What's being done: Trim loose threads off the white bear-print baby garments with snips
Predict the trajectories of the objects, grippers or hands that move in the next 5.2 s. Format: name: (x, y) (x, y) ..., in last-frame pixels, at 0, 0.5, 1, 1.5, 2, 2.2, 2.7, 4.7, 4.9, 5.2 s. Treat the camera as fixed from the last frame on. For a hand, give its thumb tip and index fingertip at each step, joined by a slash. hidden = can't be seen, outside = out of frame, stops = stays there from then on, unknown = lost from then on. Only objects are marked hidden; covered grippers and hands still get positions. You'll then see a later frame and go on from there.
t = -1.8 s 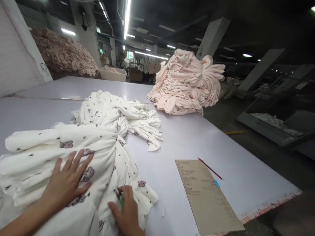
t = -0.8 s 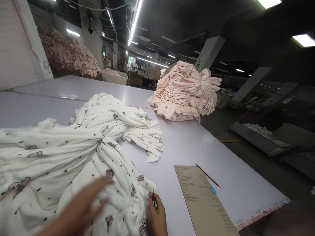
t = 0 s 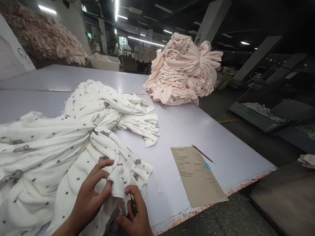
green-handled thread snips: (133, 205) (137, 195) (137, 196) (135, 201) (134, 200) (135, 200) (135, 203) (159, 193) (153, 190) (159, 194)
bundle of white bear-print garments: (79, 154) (81, 150) (79, 151) (76, 154) (77, 154) (78, 154) (79, 153) hidden (83, 152) (84, 151)
left hand: (109, 180)/(109, 186) (122, 198)/(125, 188) (122, 185)/(123, 185) (123, 185)/(121, 194) (124, 188)/(123, 198) (123, 189)/(123, 199) (125, 195)/(124, 202) unknown
right hand: (117, 212)/(122, 195) (128, 193)/(126, 194) (131, 192)/(130, 195) (128, 199)/(128, 203) (127, 197)/(127, 205) (127, 198)/(127, 205) (129, 200)/(126, 207) (157, 192)/(157, 205) (153, 190)/(153, 203) (158, 194)/(157, 206)

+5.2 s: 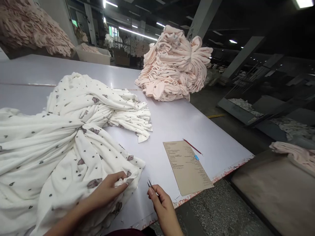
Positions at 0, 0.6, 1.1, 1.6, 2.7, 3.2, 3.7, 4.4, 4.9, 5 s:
green-handled thread snips: (151, 187) (125, 195) (132, 189) (129, 198) (123, 201) (152, 187) (152, 191) (141, 179) (142, 179) (143, 177)
bundle of white bear-print garments: (71, 149) (63, 151) (64, 152) (63, 152) (67, 150) (70, 149) (72, 148) (66, 149) stops
left hand: (127, 182)/(126, 184) (82, 171)/(75, 176) (112, 192)/(111, 196) (112, 189)/(110, 199) (106, 203)/(117, 200) unknown
right hand: (149, 187)/(149, 198) (116, 190)/(115, 201) (124, 183)/(119, 193) (120, 199)/(121, 203) (124, 202)/(125, 221) (151, 187)/(151, 201) (151, 188)/(149, 199) (133, 177)/(131, 185) (137, 169)/(137, 178) (135, 173)/(135, 177)

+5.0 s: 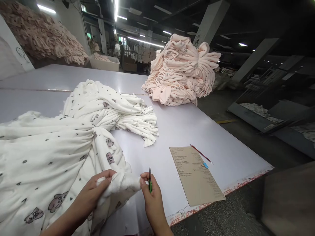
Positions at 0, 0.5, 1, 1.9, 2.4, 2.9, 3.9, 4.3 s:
green-handled thread snips: (150, 182) (138, 188) (136, 201) (139, 210) (135, 206) (139, 199) (128, 190) (127, 185)
left hand: (115, 175)/(117, 183) (125, 192)/(125, 198) (121, 186)/(121, 188) (112, 205)/(122, 196) (102, 215)/(110, 204) (125, 184)/(124, 178) (72, 167)/(70, 165) (71, 167)/(69, 169)
right hand: (142, 177)/(142, 181) (130, 188)/(130, 198) (127, 201)/(129, 208) (131, 209)/(134, 225) (132, 207)/(137, 227) (135, 200)/(139, 213) (119, 192)/(118, 193) (115, 192)/(120, 176)

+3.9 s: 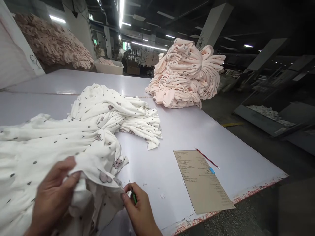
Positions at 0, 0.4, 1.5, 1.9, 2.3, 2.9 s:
green-handled thread snips: (133, 195) (132, 189) (142, 196) (134, 209) (141, 206) (133, 206)
left hand: (79, 169)/(78, 168) (79, 170)/(76, 171) (128, 197)/(125, 206) (126, 199)/(126, 204) (121, 201)/(128, 196) (121, 200)/(123, 207)
right hand: (124, 196)/(123, 197) (120, 196)/(125, 180) (132, 195)/(132, 198) (128, 208)/(128, 217) (134, 204)/(135, 216) (132, 208)/(129, 227)

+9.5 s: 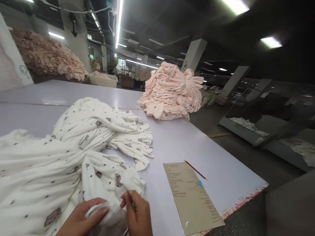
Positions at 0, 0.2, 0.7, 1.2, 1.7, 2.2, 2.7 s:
green-handled thread snips: (133, 203) (133, 208) (130, 207) (120, 216) (122, 225) (124, 231) (123, 232)
bundle of white bear-print garments: (79, 166) (73, 171) stops
left hand: (109, 208)/(109, 213) (108, 199)/(108, 209) (111, 204)/(111, 212) (110, 203)/(111, 212) (110, 212)/(110, 212) (108, 218)/(108, 217) (110, 219)/(111, 221)
right hand: (125, 198)/(120, 205) (123, 204)/(122, 198) (122, 202)/(121, 212) (112, 216)/(114, 217) (115, 223)/(118, 229) (117, 231)/outside (115, 232)/outside

